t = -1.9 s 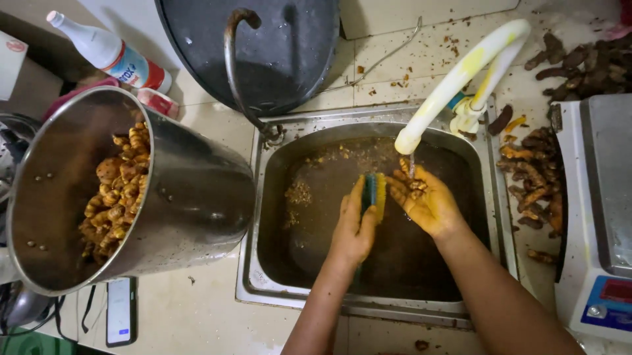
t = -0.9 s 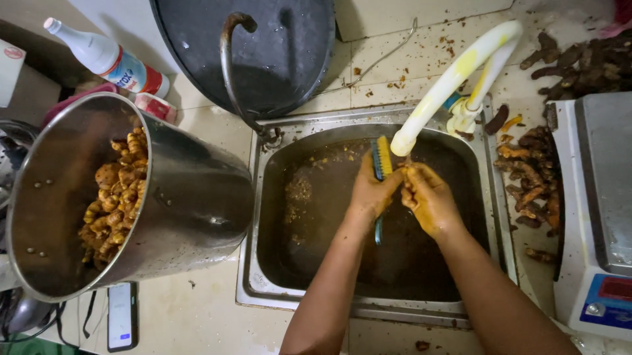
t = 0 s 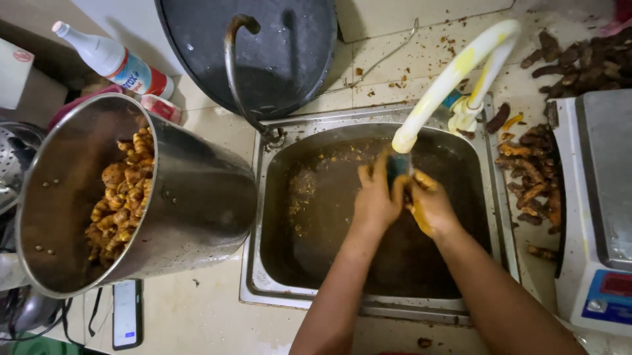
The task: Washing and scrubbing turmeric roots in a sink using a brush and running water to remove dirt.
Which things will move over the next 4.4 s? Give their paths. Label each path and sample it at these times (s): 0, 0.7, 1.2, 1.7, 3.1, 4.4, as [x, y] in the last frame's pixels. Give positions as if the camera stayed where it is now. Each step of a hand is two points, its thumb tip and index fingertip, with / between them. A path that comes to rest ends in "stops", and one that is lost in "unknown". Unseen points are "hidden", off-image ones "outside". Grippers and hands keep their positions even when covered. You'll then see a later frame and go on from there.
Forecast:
teal scrub brush with yellow bristles: [397, 173] [409, 177] [407, 181] [394, 184] [354, 174] [329, 214]
left hand: [404, 181]/[387, 153] [414, 188]/[400, 157] [413, 195]/[401, 165] [412, 191]/[391, 161] [368, 181]/[360, 152] [323, 206]/[328, 203]
right hand: [405, 177]/[402, 172] [419, 167]/[413, 162] [413, 169]/[409, 164] [417, 169]/[413, 169] [404, 179]/[401, 175] [422, 172]/[413, 174]

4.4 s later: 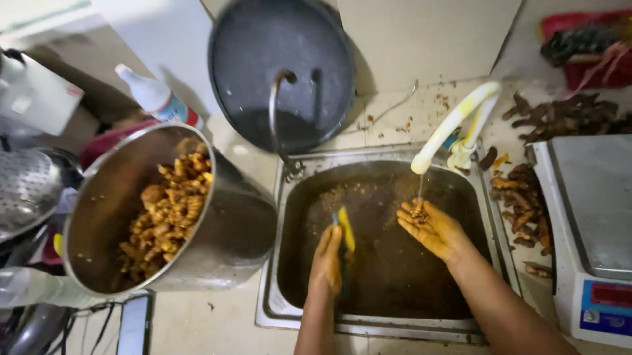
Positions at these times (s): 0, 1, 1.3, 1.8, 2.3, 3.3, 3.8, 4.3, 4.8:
teal scrub brush with yellow bristles: [344, 237] [321, 271] [327, 273] [326, 269] [328, 267] [353, 226] [427, 219] [420, 226] [429, 220]
small turmeric root piece: [419, 212] [225, 142] hidden hidden hidden hidden hidden hidden hidden
handful of turmeric roots: hidden hidden hidden hidden [413, 262] [425, 208] [423, 198] stops
left hand: [338, 229]/[342, 227] [331, 255]/[331, 260] [338, 260]/[338, 257] [342, 263]/[342, 257] [342, 256]/[341, 252] [373, 230]/[342, 216] [414, 246]/[421, 213] [418, 244]/[415, 215] [429, 243]/[426, 216]
right hand: [424, 201]/[416, 203] [238, 159]/[223, 143] [389, 188]/[382, 187] [404, 266]/[395, 242] [410, 239]/[393, 242] [453, 189]/[424, 183] [445, 191]/[429, 195] [442, 173]/[422, 173] [434, 175]/[418, 182]

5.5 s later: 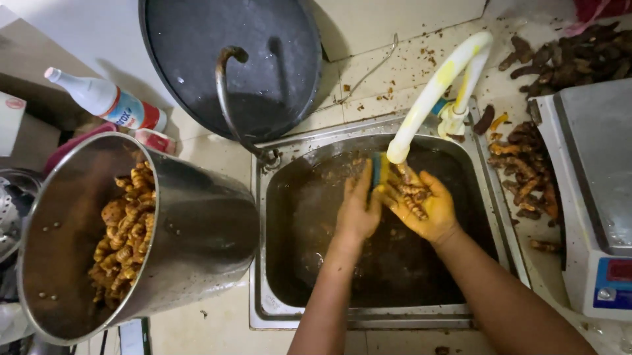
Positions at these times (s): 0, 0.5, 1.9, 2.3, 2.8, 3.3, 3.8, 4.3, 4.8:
teal scrub brush with yellow bristles: [377, 176] [395, 189] [378, 185] [393, 180] [394, 180] [394, 181] [393, 214] [409, 212] [402, 219]
handful of turmeric roots: [413, 195] [413, 197] [395, 198] [412, 193] [410, 197] [408, 196] [411, 189] stops
left hand: [381, 194]/[370, 163] [397, 209]/[391, 182] [398, 187]/[384, 174] [419, 190]/[390, 162] [408, 202]/[404, 172] [404, 210]/[399, 175] [390, 241]/[391, 208] [402, 242]/[412, 207] [403, 244]/[402, 214]
right hand: [421, 169]/[400, 163] [412, 175]/[399, 163] [429, 160]/[394, 150] [415, 168]/[408, 164] [413, 147]/[403, 177] [413, 154]/[394, 178] [444, 165]/[401, 158] [445, 168]/[404, 164] [438, 166]/[400, 163]

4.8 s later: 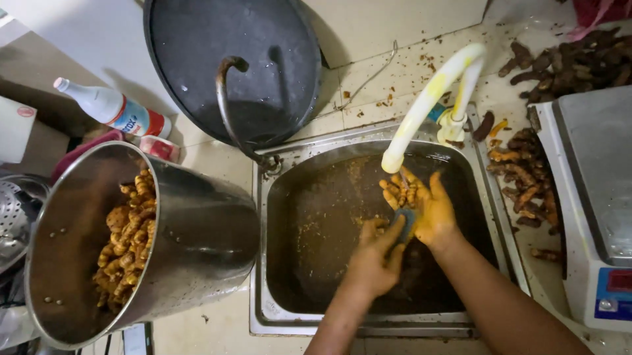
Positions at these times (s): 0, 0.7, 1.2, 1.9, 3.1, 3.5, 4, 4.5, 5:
teal scrub brush with yellow bristles: [402, 224] [385, 193] [373, 195] [379, 196] [360, 191] [360, 187] [365, 178] [364, 177] [387, 206]
left hand: [402, 249]/[402, 220] [410, 197]/[393, 184] [397, 196]/[387, 180] [406, 197]/[395, 183] [390, 203]/[360, 180] [411, 185]/[389, 180] [418, 190]/[392, 180] [419, 177]/[395, 166] [403, 177]/[391, 169]
right hand: [438, 171]/[400, 168] [420, 179]/[407, 165] [396, 195]/[399, 171] [415, 172]/[404, 166] [390, 199]/[385, 192] [390, 208]/[400, 199] [394, 207]/[398, 200] [404, 198]/[401, 187] [396, 186]/[390, 180]

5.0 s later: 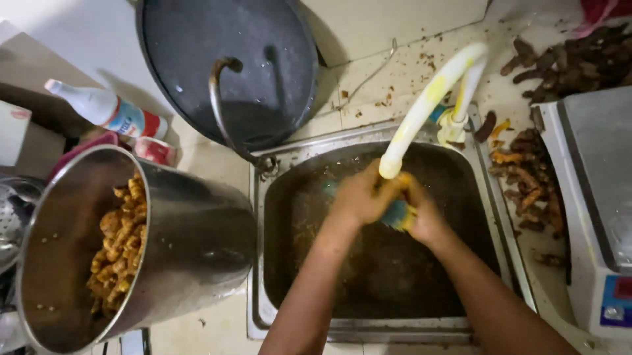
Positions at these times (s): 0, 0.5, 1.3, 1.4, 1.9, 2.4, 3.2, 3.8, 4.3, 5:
teal scrub brush with yellow bristles: [387, 208] [393, 219] [115, 279] [122, 267] [128, 260] [108, 271] [392, 199] [363, 192] [384, 186] [352, 197]
handful of turmeric roots: [406, 183] [395, 192] hidden hidden hidden hidden hidden hidden hidden hidden
handful of turmeric roots: hidden hidden hidden hidden [394, 223] [396, 207] [399, 219] [400, 194] [409, 198] [398, 195]
left hand: [404, 179]/[391, 169] [395, 184]/[390, 182] [73, 253]/[68, 236] [82, 241]/[79, 229] [81, 234]/[93, 229] [40, 254]/[64, 245] [406, 176]/[388, 177] [370, 171]/[351, 178] [400, 188]/[380, 186] [370, 192]/[345, 189]
right hand: [397, 187]/[390, 180] [405, 190]/[401, 169] [404, 257]/[398, 252] [417, 273]/[418, 269] [405, 196]/[377, 208] [415, 194]/[385, 185] [388, 201]/[389, 188] [403, 187]/[399, 178] [394, 206]/[397, 194] [400, 193]/[397, 181]

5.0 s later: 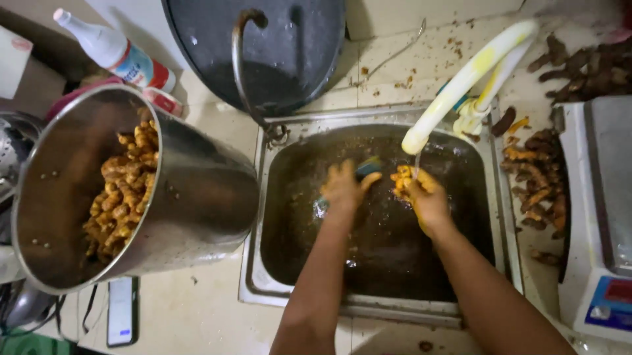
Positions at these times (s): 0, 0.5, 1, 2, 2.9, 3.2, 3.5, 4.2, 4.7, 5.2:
teal scrub brush with yellow bristles: [357, 177] [393, 187] [375, 184] [392, 182] [413, 177] [380, 182] [384, 184] [400, 172] [400, 166] [395, 183]
handful of turmeric roots: [403, 181] [415, 190] [399, 194] [405, 194] [421, 190] [414, 188] [417, 189] [419, 188] [414, 189] [414, 188]
left hand: [377, 175]/[352, 169] [392, 194]/[399, 167] [367, 187]/[381, 157] [393, 198]/[388, 175] [402, 205]/[414, 185] [380, 204]/[384, 179] [386, 204]/[379, 177] [416, 184]/[410, 179] [410, 185]/[401, 182] [407, 200]/[396, 188]
right hand: [406, 180]/[404, 168] [404, 188]/[403, 180] [397, 189]/[395, 183] [398, 188]/[399, 180] [419, 187]/[411, 181] [415, 186]/[410, 180] [418, 185]/[411, 177] [420, 186]/[416, 175] [414, 189]/[413, 178] [413, 188]/[413, 179]

